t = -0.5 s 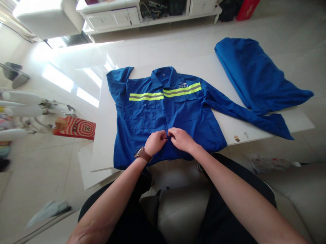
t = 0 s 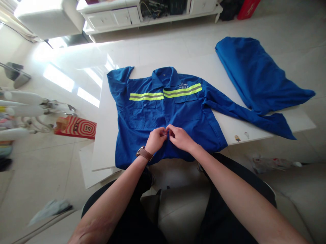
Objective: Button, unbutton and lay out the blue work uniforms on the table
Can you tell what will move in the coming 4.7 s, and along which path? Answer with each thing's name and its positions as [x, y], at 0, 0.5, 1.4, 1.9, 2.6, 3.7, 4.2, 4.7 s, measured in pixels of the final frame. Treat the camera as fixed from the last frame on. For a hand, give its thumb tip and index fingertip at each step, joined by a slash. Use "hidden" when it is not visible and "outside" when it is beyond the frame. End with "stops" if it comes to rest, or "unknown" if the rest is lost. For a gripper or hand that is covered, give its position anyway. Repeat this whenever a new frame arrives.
blue work jacket with yellow reflective stripes: [167, 119] [166, 118] [167, 118] [167, 118] [166, 118] [167, 128] [166, 129] [161, 132]
left hand: [166, 136]/[168, 136] [171, 133]/[168, 135] [172, 134]/[168, 134] [170, 132]/[165, 133] [169, 136]/[166, 130] [160, 137]/[163, 130] [153, 131]/[150, 120] [137, 139]/[126, 133]

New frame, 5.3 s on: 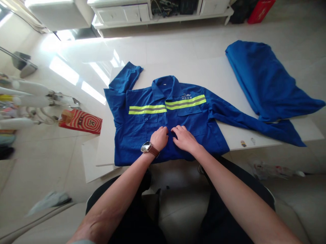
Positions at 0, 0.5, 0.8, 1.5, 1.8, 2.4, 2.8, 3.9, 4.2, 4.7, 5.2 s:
blue work jacket with yellow reflective stripes: [168, 127] [168, 128] [169, 127] [171, 128] [169, 127] [169, 128] [169, 128] [169, 128] [170, 128] [170, 131] [168, 138]
right hand: [174, 137]/[171, 133] [173, 143]/[168, 136] [173, 142]/[169, 136] [175, 133]/[173, 132] [173, 133]/[175, 130] [171, 137]/[172, 132] [174, 135]/[173, 132] [174, 132]/[172, 131] [175, 129]/[175, 131] [177, 131]/[175, 132] [174, 135]/[171, 131]

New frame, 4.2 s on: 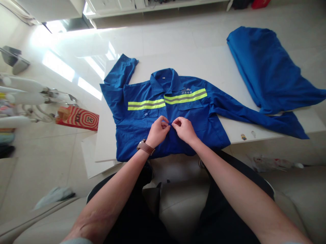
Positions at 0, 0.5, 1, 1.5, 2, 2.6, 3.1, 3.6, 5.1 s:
blue work jacket with yellow reflective stripes: [168, 122] [168, 126] [167, 133] [167, 135] stops
left hand: [170, 127]/[169, 124] [165, 128]/[166, 123] [162, 130]/[162, 128] [164, 132]/[167, 128] [165, 131]/[167, 128] [169, 127]/[170, 124] [168, 125]/[171, 124] [167, 125]/[170, 126] [171, 124]/[165, 121]
right hand: [173, 124]/[173, 125] [175, 125]/[173, 127] [173, 129]/[170, 125] [174, 131]/[165, 122] [173, 125]/[171, 127] [174, 124]/[175, 122] [174, 126]/[173, 123] [170, 127]/[170, 124] [174, 124]/[172, 123]

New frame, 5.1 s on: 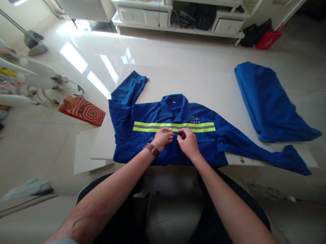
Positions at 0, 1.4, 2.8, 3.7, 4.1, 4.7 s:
blue work jacket with yellow reflective stripes: [172, 146] [167, 144] [176, 125] [182, 130] [186, 133] [192, 128]
left hand: [176, 135]/[171, 131] [151, 132]/[148, 122] [185, 147]/[187, 134] [182, 174]/[182, 160] [188, 151]/[189, 139] [140, 104]/[153, 106]
right hand: [179, 136]/[177, 134] [190, 135]/[190, 127] [257, 147]/[261, 140] unknown

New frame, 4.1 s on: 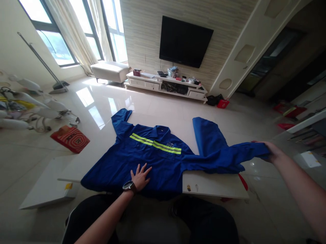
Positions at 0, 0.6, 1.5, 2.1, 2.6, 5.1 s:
blue work jacket with yellow reflective stripes: [145, 161] [141, 155] [152, 157] [158, 155] [162, 154] hidden
left hand: [148, 178]/[152, 168] [113, 138]/[125, 140] [134, 165]/[136, 155] [122, 139]/[120, 139] [144, 132]/[143, 128] unknown

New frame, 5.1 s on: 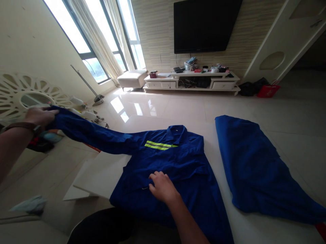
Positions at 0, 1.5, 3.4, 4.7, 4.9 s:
blue work jacket with yellow reflective stripes: hidden [167, 170] [156, 180] outside hidden
right hand: [150, 184]/[148, 180] [186, 188]/[182, 167] [215, 157]/[218, 148] outside unknown

